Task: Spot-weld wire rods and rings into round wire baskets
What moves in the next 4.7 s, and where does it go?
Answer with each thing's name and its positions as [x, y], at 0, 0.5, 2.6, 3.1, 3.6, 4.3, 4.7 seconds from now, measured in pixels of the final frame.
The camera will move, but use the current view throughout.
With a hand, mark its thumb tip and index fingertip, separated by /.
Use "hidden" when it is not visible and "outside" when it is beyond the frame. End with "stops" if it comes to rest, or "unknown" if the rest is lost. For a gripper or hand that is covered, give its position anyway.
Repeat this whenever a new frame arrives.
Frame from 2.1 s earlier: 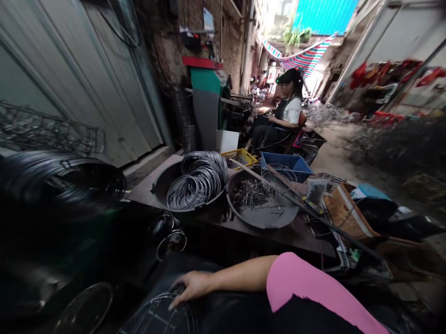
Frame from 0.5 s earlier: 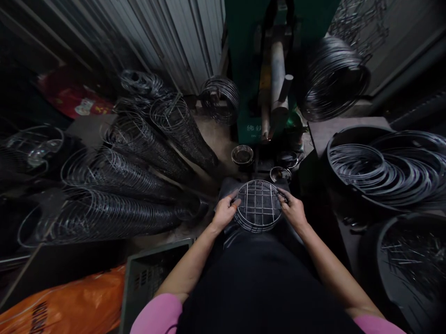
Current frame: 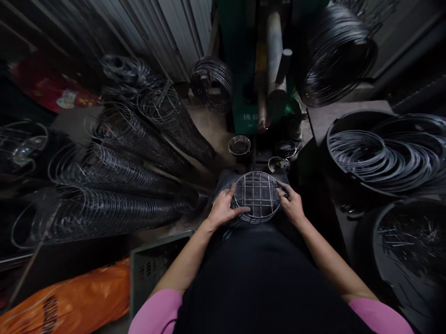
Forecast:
round wire basket: [256, 197] [256, 197] [254, 180] [254, 180] [254, 180] [258, 194] [257, 203]
left hand: [246, 208]/[238, 188] [247, 214]/[239, 187] [203, 41]/[206, 45] [225, 38]/[226, 46] [208, 76]/[210, 77] [268, 170]/[260, 177] [263, 184]/[261, 181]

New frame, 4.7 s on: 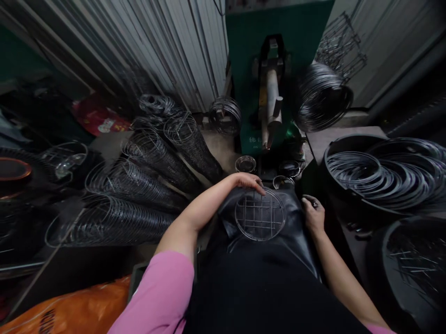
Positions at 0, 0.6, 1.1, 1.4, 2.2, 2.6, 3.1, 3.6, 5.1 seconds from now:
round wire basket: [260, 213] [260, 187] [265, 182] [269, 186] [255, 217] [236, 219] [244, 183] [266, 180] [263, 176]
left hand: [265, 197]/[264, 195] [256, 199]/[258, 174] [263, 191]/[262, 169] [263, 198]/[265, 176] [242, 228]/[249, 206] [223, 229]/[226, 205] [242, 197]/[236, 174] [261, 192]/[259, 172] [260, 185]/[257, 164]
right hand: [302, 200]/[301, 198] [284, 205]/[285, 194] [273, 186]/[268, 184] [272, 197]/[265, 196] [270, 210]/[267, 210] [262, 208]/[257, 205] [280, 204]/[275, 201] [278, 191]/[276, 186] [268, 184]/[261, 181]

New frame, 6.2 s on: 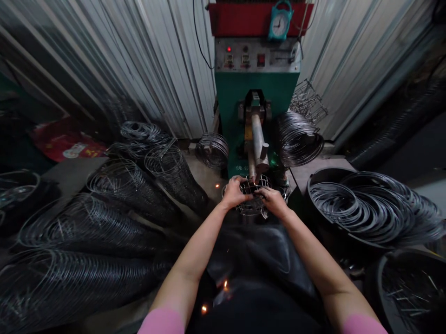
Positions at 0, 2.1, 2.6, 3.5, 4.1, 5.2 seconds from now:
round wire basket: [251, 198] [252, 204] [255, 216] [254, 211] [253, 201] [251, 192]
left hand: [252, 198]/[247, 181] [246, 211]/[234, 187] [258, 226]/[256, 199] [255, 220]/[252, 201] [254, 204]/[251, 188] [252, 189]/[246, 176]
right hand: [260, 196]/[253, 194] [289, 239]/[285, 236] [265, 220]/[260, 213] [261, 217]/[255, 214] [260, 201]/[253, 199] [280, 214]/[279, 212]

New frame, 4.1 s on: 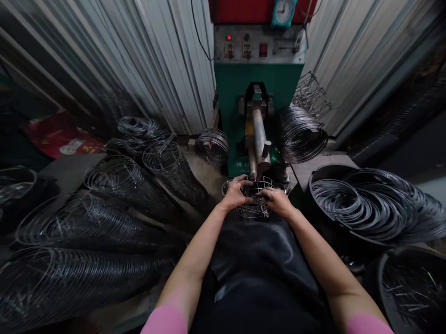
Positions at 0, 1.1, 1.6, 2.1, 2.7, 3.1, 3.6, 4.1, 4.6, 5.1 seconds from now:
round wire basket: [254, 199] [252, 189] [248, 186] [251, 204] [255, 210] [257, 208] [256, 204] [253, 199] [253, 195] [252, 188]
left hand: [254, 202]/[252, 185] [253, 186]/[247, 173] [244, 198]/[226, 178] [245, 213]/[234, 187] [254, 219]/[250, 191] [254, 216]/[250, 189] [253, 210]/[249, 184] [254, 198]/[249, 176] [255, 191]/[247, 171] [253, 184]/[244, 166]
right hand: [261, 199]/[254, 196] [281, 212]/[280, 209] [287, 232]/[285, 229] [268, 226]/[265, 217] [263, 214]/[254, 211] [261, 214]/[254, 210] [261, 211]/[253, 208] [260, 198]/[253, 196] [261, 192]/[257, 187] [282, 230]/[282, 226]

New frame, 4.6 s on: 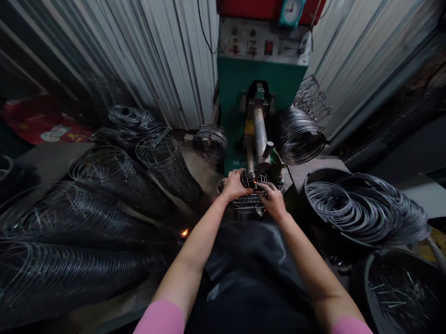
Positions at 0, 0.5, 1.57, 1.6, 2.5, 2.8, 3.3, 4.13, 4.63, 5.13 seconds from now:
round wire basket: [250, 194] [250, 187] [250, 197] [249, 198] [251, 209] [253, 211] [253, 209] [251, 197] [249, 194] [249, 193]
left hand: [252, 191]/[245, 170] [251, 183]/[243, 165] [246, 208]/[231, 178] [245, 209]/[228, 180] [252, 222]/[248, 192] [251, 222]/[248, 192] [251, 219]/[247, 189] [254, 200]/[249, 175] [252, 194]/[247, 170] [253, 193]/[246, 169]
right hand: [259, 192]/[255, 186] [277, 230]/[276, 226] [278, 248]/[275, 245] [277, 250]/[273, 246] [259, 214]/[257, 213] [258, 217]/[252, 217] [256, 218]/[250, 215] [256, 197]/[252, 196] [258, 193]/[251, 191] [257, 191]/[252, 188]

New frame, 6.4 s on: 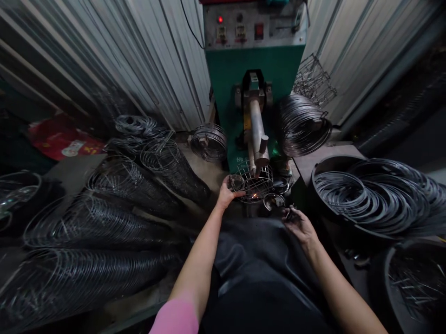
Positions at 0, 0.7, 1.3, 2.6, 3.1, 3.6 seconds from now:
round wire basket: hidden [250, 198] [256, 206] [254, 194] [255, 189] [253, 184]
right hand: [291, 208]/[293, 207] [286, 225]/[285, 225] [266, 211]/[260, 206] [260, 197]/[254, 196] [260, 190]/[254, 188] [281, 205]/[280, 204]

